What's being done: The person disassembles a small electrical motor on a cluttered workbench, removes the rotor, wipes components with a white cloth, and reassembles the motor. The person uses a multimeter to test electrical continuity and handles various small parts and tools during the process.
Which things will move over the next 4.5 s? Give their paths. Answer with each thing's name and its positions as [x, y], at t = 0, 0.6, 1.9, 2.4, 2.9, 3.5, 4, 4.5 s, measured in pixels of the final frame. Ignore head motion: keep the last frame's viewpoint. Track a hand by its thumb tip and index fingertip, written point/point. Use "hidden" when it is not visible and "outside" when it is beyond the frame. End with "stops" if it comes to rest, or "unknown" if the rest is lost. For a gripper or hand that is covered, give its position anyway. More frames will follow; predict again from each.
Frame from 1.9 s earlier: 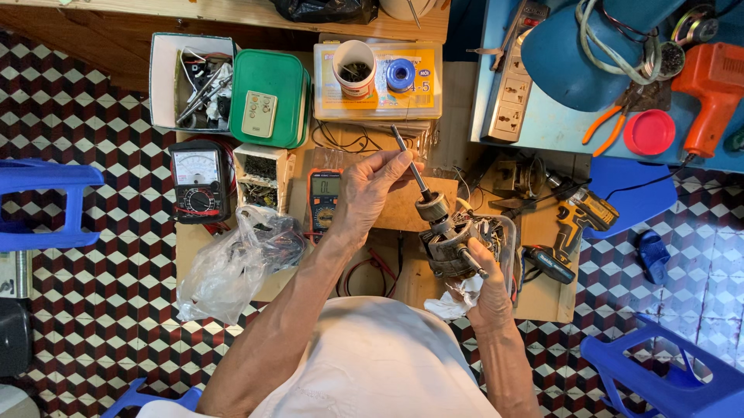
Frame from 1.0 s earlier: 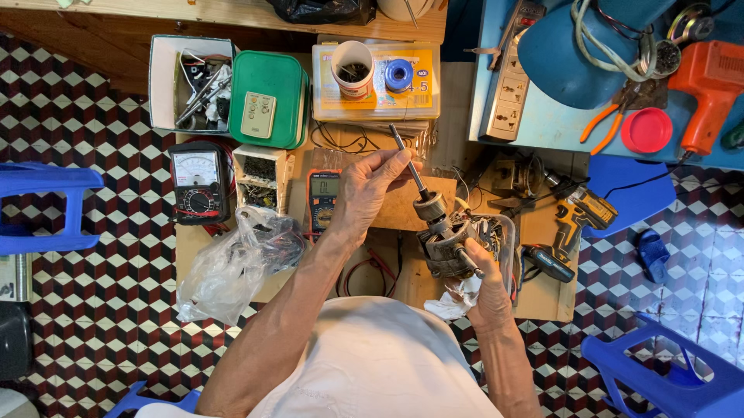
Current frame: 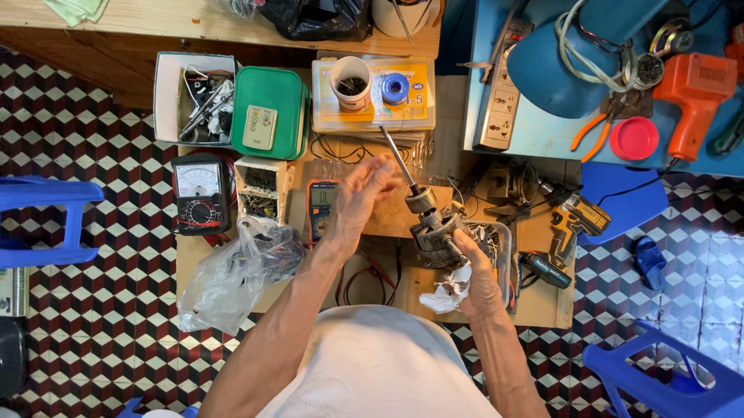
metal rotor with long shaft: [420, 201] [416, 180] [436, 205] [430, 204] [419, 204] stops
motor body with stator windings: [439, 242] [417, 219] [397, 212] [395, 214] [386, 218] stops
crumpled white cloth: [446, 291] [419, 287] [465, 243] [471, 242] stops
left hand: [387, 170]/[391, 164] [426, 242]/[416, 204] [391, 236]/[401, 179] [387, 235]/[392, 183] [391, 236]/[386, 189] stops
right hand: [462, 235]/[446, 231] [444, 222]/[421, 240] [485, 196]/[477, 201] [483, 194]/[473, 200] [472, 190]/[465, 189] [481, 190]/[472, 190] stops

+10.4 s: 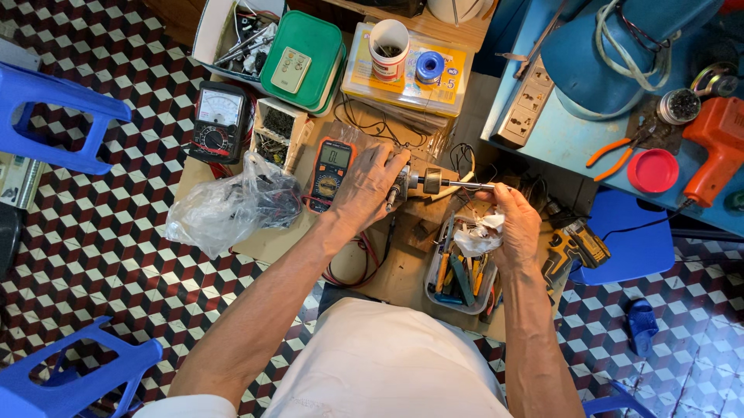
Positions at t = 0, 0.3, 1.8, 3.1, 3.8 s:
metal rotor with long shaft: [432, 181] [433, 181] [571, 137] [585, 121] [585, 121]
motor body with stator windings: [398, 185] [398, 184] [400, 188] [405, 182] [424, 195]
crumpled white cloth: [478, 233] [478, 233] [543, 206] [464, 263] [461, 272]
left hand: [388, 192]/[406, 150] [387, 192]/[406, 150] [395, 210]/[409, 157] [427, 208]/[396, 154] [408, 174]/[416, 176]
right hand: [501, 187]/[493, 188] [502, 188]/[493, 187] [601, 184]/[585, 174] [475, 215]/[465, 211] [468, 228]/[461, 219]

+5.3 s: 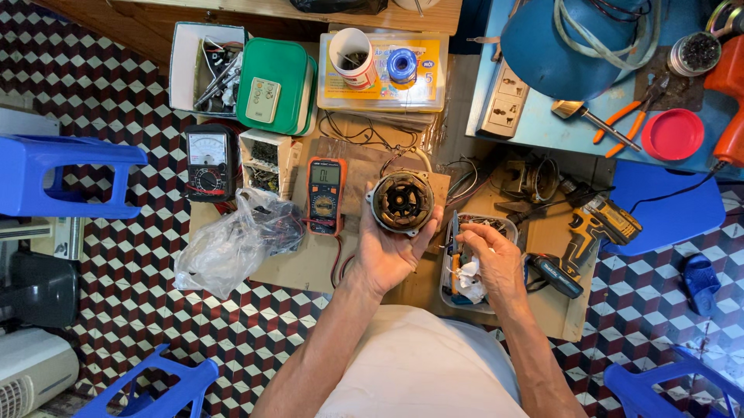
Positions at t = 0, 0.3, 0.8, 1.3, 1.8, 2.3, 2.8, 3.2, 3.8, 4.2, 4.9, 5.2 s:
motor body with stator windings: [402, 202] [402, 199] [405, 188] [387, 184] [396, 193] [382, 190] [377, 190] [376, 196] [369, 196] [372, 210] [367, 199] [366, 192]
crumpled white cloth: [470, 280] [480, 284] [506, 313] [482, 309] [474, 307] [450, 284] [445, 307] [459, 320] [520, 291] [486, 248] stops
motor end cover with mounting bracket: [529, 179] [529, 179] [529, 179] [529, 179] [529, 179] [529, 179] [529, 179] [529, 179] [529, 179] [534, 175] [553, 189] [533, 234]
left hand: [365, 187]/[416, 189] [369, 179]/[409, 188] [429, 214]/[389, 158] [396, 195]/[389, 179] [362, 179]/[395, 178] [344, 175]/[384, 176] [339, 177]/[379, 177] [343, 179]/[385, 181] [332, 182]/[381, 183] [334, 199]/[381, 195] [330, 185]/[375, 187] [335, 174]/[372, 181]
right hand: [468, 233]/[462, 226] [481, 233]/[471, 228] [513, 260]/[506, 257] [489, 257]/[482, 255] [480, 254]/[472, 252] [472, 252]/[465, 247] [466, 250]/[453, 247] [471, 253]/[462, 255] [532, 251]/[527, 247] [530, 199]/[544, 152] [538, 211]/[583, 180] [547, 254]/[543, 226]

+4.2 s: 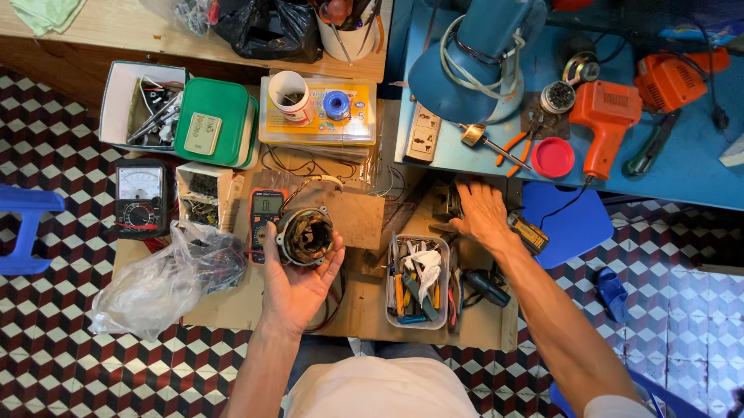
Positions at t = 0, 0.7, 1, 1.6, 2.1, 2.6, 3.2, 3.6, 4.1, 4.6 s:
motor body with stator windings: [306, 237] [301, 228] [301, 222] [318, 230] [354, 233] [355, 229] [355, 228] [348, 228] stops
motor end cover with mounting bracket: [455, 202] [468, 213] [449, 250] [418, 242] [419, 238] [389, 240] [375, 246] [354, 247] stops
left hand: [267, 228]/[315, 223] [264, 215]/[310, 217] [269, 206]/[308, 212] [287, 214]/[330, 222] [322, 214]/[361, 226] [330, 211]/[364, 215] [326, 212]/[368, 219] [318, 211]/[361, 217] stops
right hand: [455, 224]/[462, 182] [460, 233]/[492, 204] [459, 265]/[460, 244] [441, 263]/[429, 240] [410, 257]/[425, 236] [362, 261]/[396, 245] [343, 265]/[393, 236] [329, 281]/[389, 235] [334, 276]/[380, 225] [339, 268]/[376, 221]

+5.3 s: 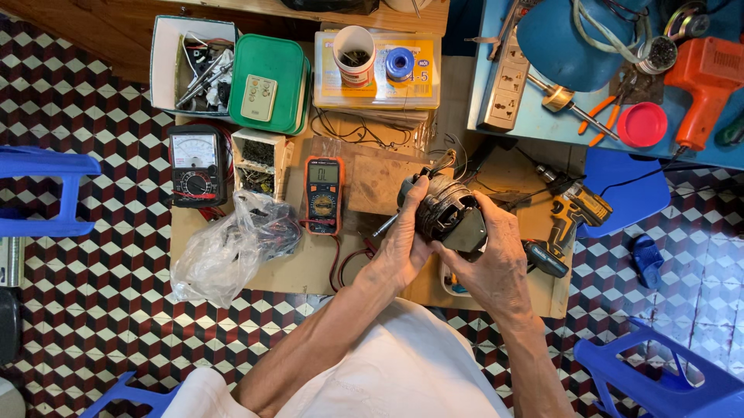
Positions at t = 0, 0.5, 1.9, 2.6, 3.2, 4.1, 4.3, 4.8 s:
motor body with stator windings: [435, 201] [433, 201] [426, 196] [397, 176] [387, 182] [400, 211] [387, 208] [358, 183]
motor end cover with mounting bracket: [462, 226] [460, 226] [453, 222] [418, 205] [409, 208] [400, 248] [388, 240] [361, 209]
left hand: [421, 183]/[442, 188] [422, 183]/[441, 188] [428, 197]/[431, 195] [374, 178]/[401, 168] [349, 175]/[395, 172] [357, 198]/[422, 216] [347, 197]/[406, 205] [320, 183]/[388, 184]
right hand: [437, 248]/[476, 194] [435, 248]/[475, 190] [425, 247]/[468, 192] [405, 230]/[442, 172] [448, 241]/[500, 190] [433, 226]/[431, 214] [424, 223]/[423, 211] [464, 248]/[492, 232]

